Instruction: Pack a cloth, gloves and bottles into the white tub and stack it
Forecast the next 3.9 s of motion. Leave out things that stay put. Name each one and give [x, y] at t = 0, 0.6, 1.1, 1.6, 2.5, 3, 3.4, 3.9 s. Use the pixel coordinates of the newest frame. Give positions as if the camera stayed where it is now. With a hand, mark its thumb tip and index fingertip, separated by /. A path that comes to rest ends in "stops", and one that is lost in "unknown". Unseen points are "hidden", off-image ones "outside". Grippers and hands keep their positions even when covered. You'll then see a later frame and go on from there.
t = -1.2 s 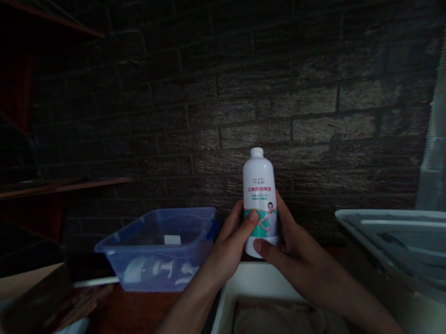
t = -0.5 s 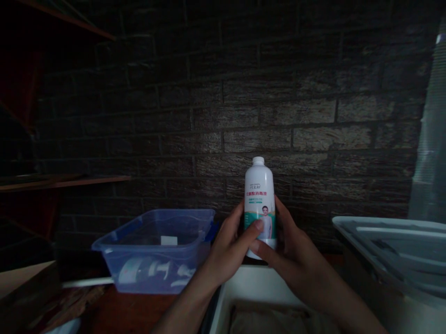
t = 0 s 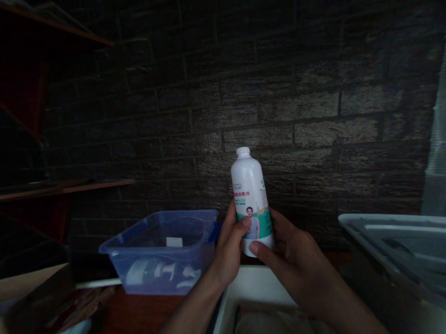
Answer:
white disinfectant bottle with green label: [251, 202] [251, 207] [246, 210] [245, 213] [245, 210] [244, 214] [240, 215] [241, 217]
left hand: [248, 215]/[245, 197] [244, 211]/[248, 199] [237, 206]/[245, 201] [236, 204]/[245, 205] [251, 212]/[246, 202] [243, 208]/[241, 200] [239, 208]/[242, 203] [247, 210]/[242, 203]
right hand: [252, 244]/[253, 211] [253, 251]/[252, 215] [250, 256]/[247, 214] [242, 260]/[250, 212] [247, 266]/[252, 209] [248, 258]/[254, 208] [248, 258]/[249, 211] [247, 265]/[252, 210]

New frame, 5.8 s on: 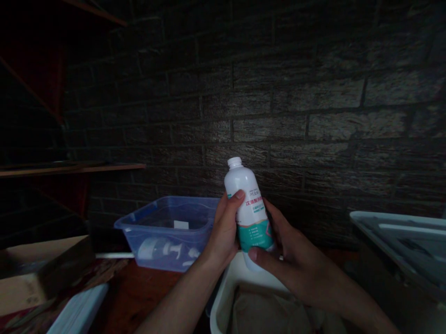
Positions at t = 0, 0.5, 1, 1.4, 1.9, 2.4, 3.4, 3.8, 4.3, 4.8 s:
white disinfectant bottle with green label: [248, 211] [251, 208] [250, 215] [252, 214] [251, 210] [251, 210] [265, 221] [271, 229] [274, 241] [273, 238]
left hand: [242, 190]/[246, 189] [244, 192]/[247, 188] [242, 190]/[249, 191] [242, 193]/[249, 191] [251, 195]/[251, 191] [252, 196]/[252, 192] [288, 252]/[273, 208] [292, 258]/[280, 206] [289, 275]/[296, 217] [286, 258]/[287, 199]
right hand: [253, 251]/[256, 201] [254, 247]/[268, 196] [253, 249]/[256, 200] [253, 246]/[265, 195] [251, 243]/[270, 193] [248, 253]/[262, 199] [261, 254]/[266, 198] [271, 252]/[261, 218] [281, 227]/[266, 206] [287, 228]/[270, 197]

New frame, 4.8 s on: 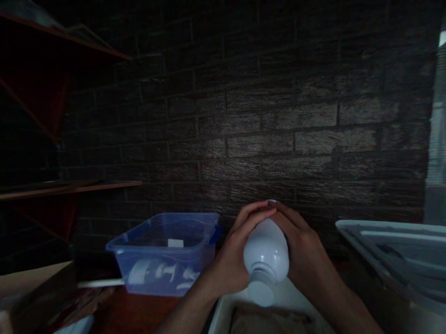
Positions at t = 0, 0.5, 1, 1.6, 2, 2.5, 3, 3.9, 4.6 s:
white disinfectant bottle with green label: [266, 250] [264, 240] [264, 245] [261, 234] [263, 231] [273, 229] [260, 223] [255, 221] [262, 304]
left hand: [279, 270]/[276, 213] [286, 276]/[271, 213] [282, 277]/[272, 221] [279, 267]/[260, 208] [260, 237]/[254, 202] [271, 241]/[277, 223] [253, 214]/[272, 220] [251, 216]/[268, 225] outside/[265, 294]
right hand: [279, 240]/[262, 211] [269, 263]/[257, 224] [269, 260]/[255, 228] [263, 260]/[257, 223] [256, 258]/[259, 224] [270, 224]/[275, 207] [282, 216]/[273, 206] [289, 219]/[282, 207] [299, 311]/[271, 262]

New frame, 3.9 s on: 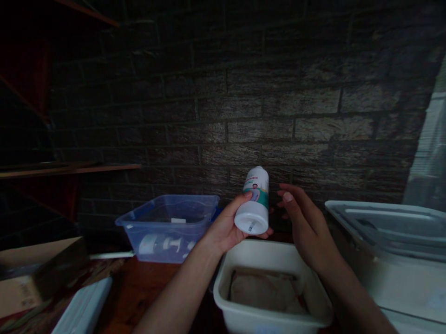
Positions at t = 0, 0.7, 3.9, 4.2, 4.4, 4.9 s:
white disinfectant bottle with green label: [254, 199] [256, 257] [265, 272] [265, 273] [266, 271] [260, 269]
left hand: [251, 195]/[265, 203] [252, 287]/[260, 257] [258, 286]/[264, 270] [258, 286]/[263, 271] [257, 286]/[262, 272] [248, 279]/[251, 263]
right hand: [285, 196]/[278, 188] [287, 267]/[266, 232] [278, 276]/[270, 272] unknown

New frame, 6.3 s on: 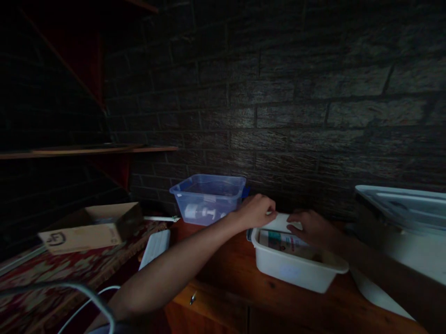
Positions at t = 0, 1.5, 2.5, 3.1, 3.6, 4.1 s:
white trigger spray head with tube: [227, 216] [227, 216] [293, 175] [297, 175] [295, 172] [290, 174]
left hand: [272, 208]/[271, 211] [218, 189]/[216, 185] [283, 174]/[287, 165] [285, 179]/[291, 171] [285, 176]/[288, 166] [279, 175]/[285, 168]

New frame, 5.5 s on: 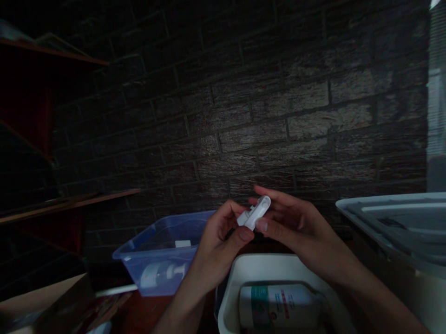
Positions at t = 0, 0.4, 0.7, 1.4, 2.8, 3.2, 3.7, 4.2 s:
white trigger spray head with tube: [254, 214] [255, 216] [256, 218] [255, 208] [254, 198] [259, 204] [264, 204] [265, 206]
left hand: [250, 230]/[250, 224] [254, 236]/[253, 226] [255, 240]/[253, 226] [258, 221]/[253, 210] [255, 218]/[250, 200] [260, 222]/[256, 202] [262, 226]/[260, 209] [264, 228]/[260, 208]
right hand: [258, 229]/[254, 189] [258, 217]/[252, 192] [273, 200]/[255, 193] [264, 212]/[257, 190] [268, 205]/[264, 198] [267, 209]/[265, 191] [269, 208]/[265, 186] [270, 209]/[265, 186]

